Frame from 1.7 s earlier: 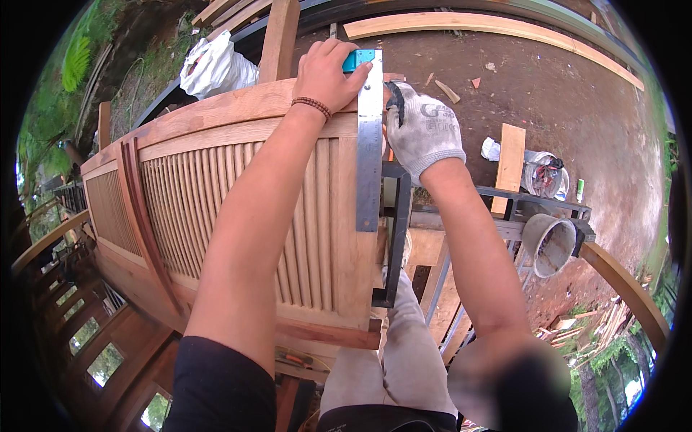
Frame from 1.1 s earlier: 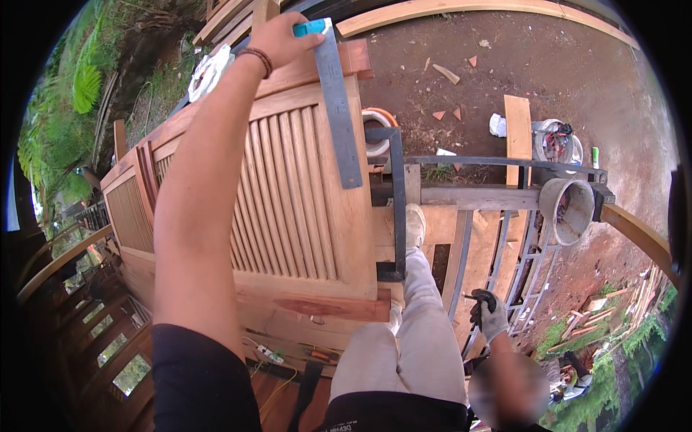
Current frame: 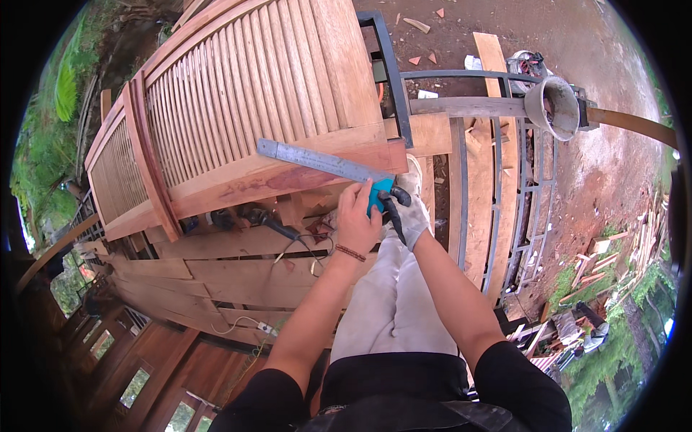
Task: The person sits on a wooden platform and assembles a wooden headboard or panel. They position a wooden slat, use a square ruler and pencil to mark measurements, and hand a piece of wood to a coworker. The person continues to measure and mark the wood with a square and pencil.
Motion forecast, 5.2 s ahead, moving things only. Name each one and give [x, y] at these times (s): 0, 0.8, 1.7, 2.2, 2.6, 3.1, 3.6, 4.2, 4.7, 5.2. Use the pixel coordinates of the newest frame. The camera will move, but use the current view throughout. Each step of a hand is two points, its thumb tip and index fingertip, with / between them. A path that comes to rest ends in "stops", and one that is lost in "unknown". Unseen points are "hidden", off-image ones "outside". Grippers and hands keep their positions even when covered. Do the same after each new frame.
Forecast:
steel try square with teal handle: [333, 167] [338, 148] [336, 148] [330, 141] [334, 136] [334, 136] [332, 136] [335, 139] [335, 141] [330, 103]
dark pencil: [394, 195] [390, 187] [390, 186] [423, 184] [385, 153] [408, 165] [388, 153] [420, 185] [457, 211] [428, 105]
left hand: [374, 209]/[368, 181] [371, 205]/[365, 166] [373, 206]/[368, 166] [375, 201]/[368, 165] [381, 195]/[372, 161] [384, 195]/[374, 165] [382, 194]/[374, 164] [382, 196]/[373, 166] [382, 202]/[373, 168] [385, 170]/[379, 128]
right hand: [382, 195]/[379, 197] [375, 188]/[370, 186] [376, 189]/[372, 188] [432, 204]/[419, 183] [398, 162]/[385, 147] [426, 177]/[412, 157] [403, 165]/[394, 149] [426, 194]/[424, 185] [467, 220]/[457, 214] [440, 120]/[429, 112]

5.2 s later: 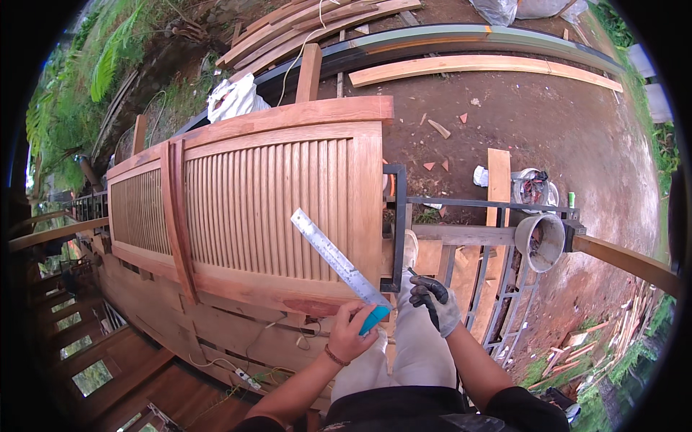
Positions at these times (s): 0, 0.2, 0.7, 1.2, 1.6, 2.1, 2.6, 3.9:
steel try square with teal handle: [344, 268] [348, 183] [370, 124] [359, 110] [379, 103] [378, 95] stops
dark pencil: [416, 276] [405, 239] [403, 156] [410, 156] [410, 154] [425, 100] hidden [381, 122]
left hand: [371, 325]/[374, 302] [375, 251]/[378, 225] [358, 191]/[368, 170] [338, 147]/[340, 139] [351, 133]/[354, 147] [355, 131]/[358, 150] [351, 131]/[344, 132] [343, 137]/[351, 116]
right hand: [421, 292]/[416, 281] [411, 251]/[404, 239] [408, 170]/[404, 160] [416, 172]/[411, 163] [415, 168]/[411, 161] [421, 104]/[418, 103] [389, 85]/[389, 92] [367, 154]/[377, 128]

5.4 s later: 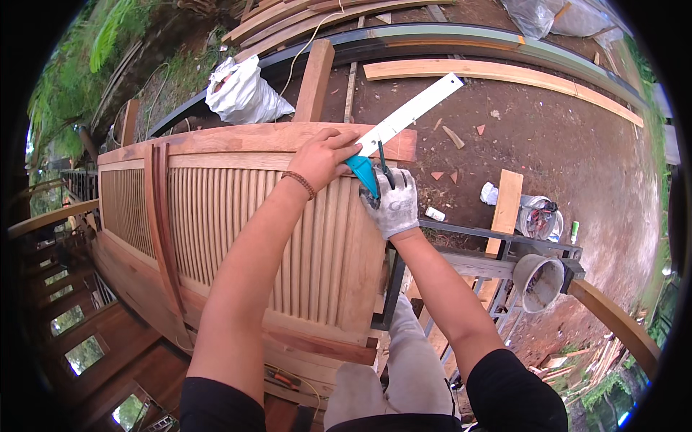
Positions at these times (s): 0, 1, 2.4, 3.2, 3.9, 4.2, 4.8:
dark pencil: [383, 159] [378, 153] [374, 153] [378, 153] [388, 146] [402, 146] [383, 147]
right hand: [365, 189]/[376, 167] [365, 186]/[373, 163] [361, 187]/[370, 163] [363, 187]/[372, 164] [378, 181]/[383, 158] [417, 182]/[409, 155] [403, 151]/[393, 140]

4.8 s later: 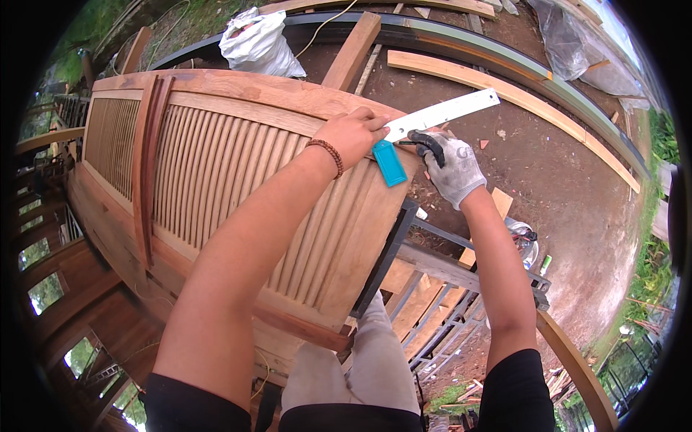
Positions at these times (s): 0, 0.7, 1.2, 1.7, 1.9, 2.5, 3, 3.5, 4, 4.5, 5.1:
dark pencil: [409, 143] [429, 131] [442, 135] [406, 143] [403, 143] [404, 142] [409, 140] [404, 141] [423, 136] [408, 142] [402, 142]
right hand: [427, 153]/[420, 139] [441, 134]/[438, 127] [453, 143]/[451, 131] [422, 149]/[415, 137] [421, 149]/[414, 137] [418, 146]/[414, 138] [422, 139]/[417, 137] [419, 141]/[414, 138] [441, 137]/[437, 130] [425, 154]/[420, 142] [418, 148]/[413, 142]

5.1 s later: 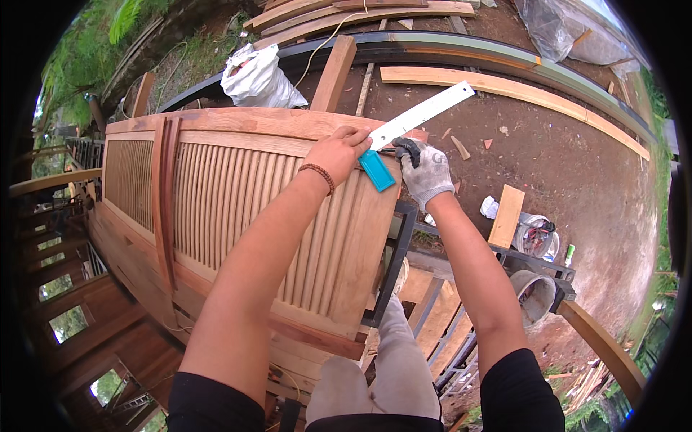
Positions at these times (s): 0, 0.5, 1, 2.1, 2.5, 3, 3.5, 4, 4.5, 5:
steel try square with teal handle: [413, 117] [415, 116] [386, 112] [253, 413] [247, 427] [210, 416] [157, 390] [128, 347] [102, 304] [85, 252]
dark pencil: [389, 149] [484, 136] hidden hidden [301, 369] [215, 347] [168, 327] [145, 319] [121, 294] [104, 252]
left hand: [354, 160]/[368, 139] [356, 162]/[368, 138] [396, 186]/[379, 147] [261, 422]/[252, 412] [248, 428]/[248, 427] [211, 419]/[210, 414] [154, 393]/[154, 391] [125, 348]/[126, 345] [99, 306]/[99, 303] [84, 257]/[84, 253]
right hand: [404, 152]/[400, 147] [491, 146]/[492, 139] [448, 370]/[448, 372] [444, 348]/[440, 347] [303, 373]/[302, 365] [256, 367]/[259, 363] [163, 324]/[166, 322] [143, 317]/[146, 319] [120, 294]/[122, 295] [102, 247]/[104, 248]

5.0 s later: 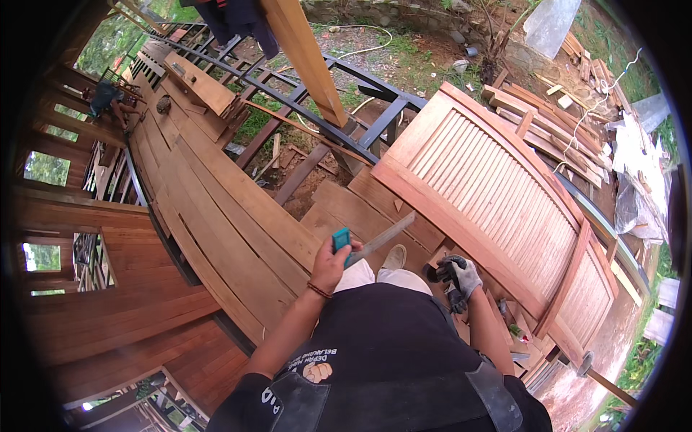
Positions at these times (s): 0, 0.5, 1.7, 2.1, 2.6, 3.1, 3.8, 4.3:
steel try square with teal handle: [373, 243] [420, 251] [412, 316] [415, 295] [401, 243] [388, 203] [355, 212] [363, 199]
dark pencil: [435, 270] hidden hidden hidden [391, 249] [376, 246] [383, 237] [393, 219]
left hand: [348, 248]/[349, 238] [387, 252]/[395, 245] [387, 182]/[387, 175] [373, 196]/[374, 190] [357, 241]/[360, 248] [360, 234]/[362, 234] [358, 214]/[359, 217] [383, 207]/[384, 211]
right hand: [447, 263]/[440, 263] [406, 268]/[404, 264] [400, 316]/[395, 320] [395, 301]/[395, 305] [389, 246]/[385, 253] [381, 244]/[376, 245] [382, 235]/[379, 239] [391, 233]/[392, 228]

